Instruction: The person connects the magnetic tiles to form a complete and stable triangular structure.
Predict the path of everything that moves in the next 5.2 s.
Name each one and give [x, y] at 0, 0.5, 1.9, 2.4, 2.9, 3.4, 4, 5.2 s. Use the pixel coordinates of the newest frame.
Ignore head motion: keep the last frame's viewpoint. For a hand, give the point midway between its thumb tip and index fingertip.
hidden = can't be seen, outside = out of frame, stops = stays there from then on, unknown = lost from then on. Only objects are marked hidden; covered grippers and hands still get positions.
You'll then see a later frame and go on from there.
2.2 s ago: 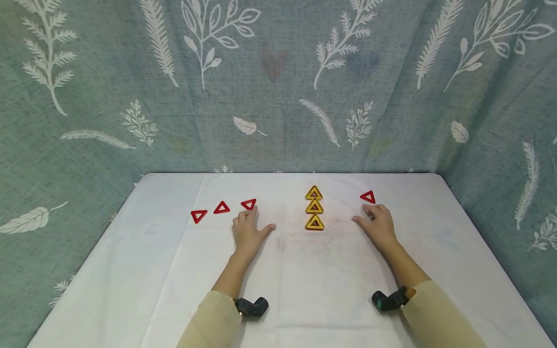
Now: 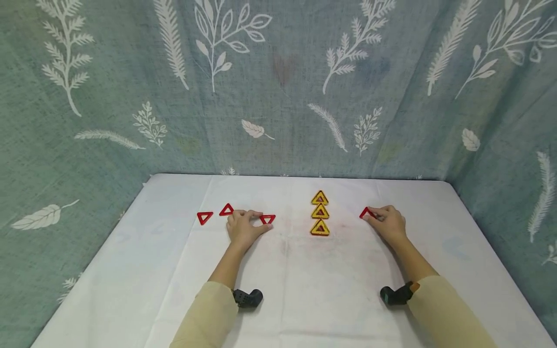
red and yellow triangular magnetic tile: [267, 218] [268, 222] [279, 246] [294, 255] [312, 264] [318, 266] stops
red and yellow triangular magnetic tile: [367, 214] [364, 223] [354, 247] [345, 259] [335, 265] stops
left hand: [257, 219] [258, 224] [271, 247] [286, 257] [303, 266] [309, 268] [307, 266] [248, 235]
right hand: [357, 212] [354, 221] [342, 246] [334, 258] [323, 264] [318, 266] stops

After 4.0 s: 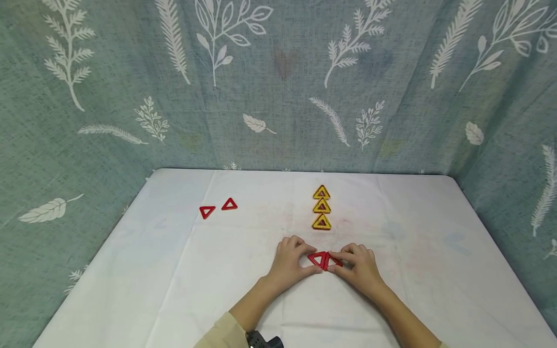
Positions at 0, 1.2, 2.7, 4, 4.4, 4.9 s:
red and yellow triangular magnetic tile: [230, 205] [230, 205] [237, 207] [256, 226] [265, 233] [274, 243]
left hand: [308, 260] [250, 229] [227, 207] [244, 226] [253, 233] [262, 243]

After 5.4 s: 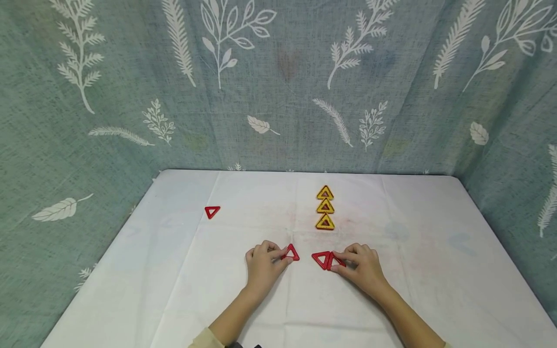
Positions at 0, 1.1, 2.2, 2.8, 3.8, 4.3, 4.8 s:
red and yellow triangular magnetic tile: [291, 253] [312, 263] stops
left hand: [279, 254] [298, 265] [290, 258] [259, 245] [202, 227] [198, 212] [202, 211]

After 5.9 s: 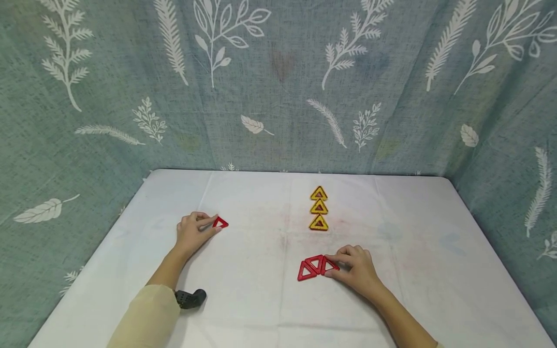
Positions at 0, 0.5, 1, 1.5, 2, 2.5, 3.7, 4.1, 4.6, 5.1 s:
red and yellow triangular magnetic tile: [220, 223] [227, 226] [238, 230] [255, 235] [273, 239] [288, 241] [306, 252] [309, 255] stops
left hand: [208, 221] [214, 225] [225, 229] [244, 235] [262, 237] [276, 240] [293, 250] stops

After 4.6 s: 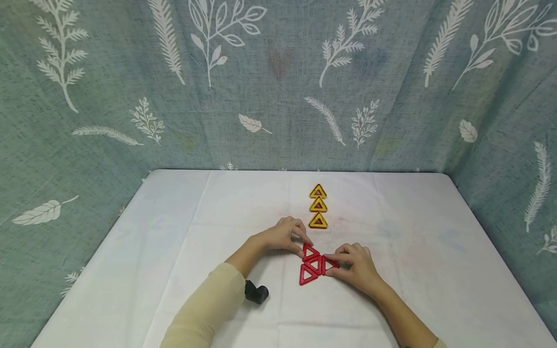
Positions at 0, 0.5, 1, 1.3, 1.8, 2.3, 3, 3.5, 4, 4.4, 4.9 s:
red and yellow triangular magnetic tile: [329, 265] [329, 264] [330, 261] [331, 262] [331, 262] [330, 261] [323, 258] [322, 261] [324, 262] [319, 261] [313, 258]
red and yellow triangular magnetic tile: [306, 275] [308, 276] [313, 278] [315, 279] [314, 279] [312, 277] [313, 278] [320, 281] [321, 281] [326, 277] [328, 268]
red and yellow triangular magnetic tile: [310, 253] [308, 253] [307, 255] [309, 256] [311, 256] [314, 257] [315, 258] [314, 261] stops
left hand: [297, 250] [293, 251] [292, 254] [293, 256] [297, 256] [300, 257] [303, 259] [303, 260] stops
right hand: [315, 264] [317, 263] [326, 262] [327, 264] [323, 263] [318, 262] [312, 261] [312, 263] [307, 275] [316, 272] [321, 268]

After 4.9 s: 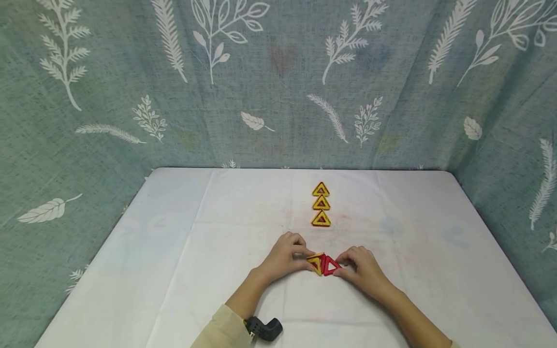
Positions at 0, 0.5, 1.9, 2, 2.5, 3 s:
red and yellow triangular magnetic tile: [331, 266] [331, 263] [325, 261] [325, 261] [324, 248] [326, 238]
red and yellow triangular magnetic tile: [316, 263] [316, 262] [318, 261] [318, 261] [318, 248] [320, 239]
left hand: [303, 261] [303, 261] [303, 261] [304, 260] [305, 249] [306, 241]
right hand: [324, 266] [323, 264] [312, 260] [312, 259] [314, 248] [315, 240]

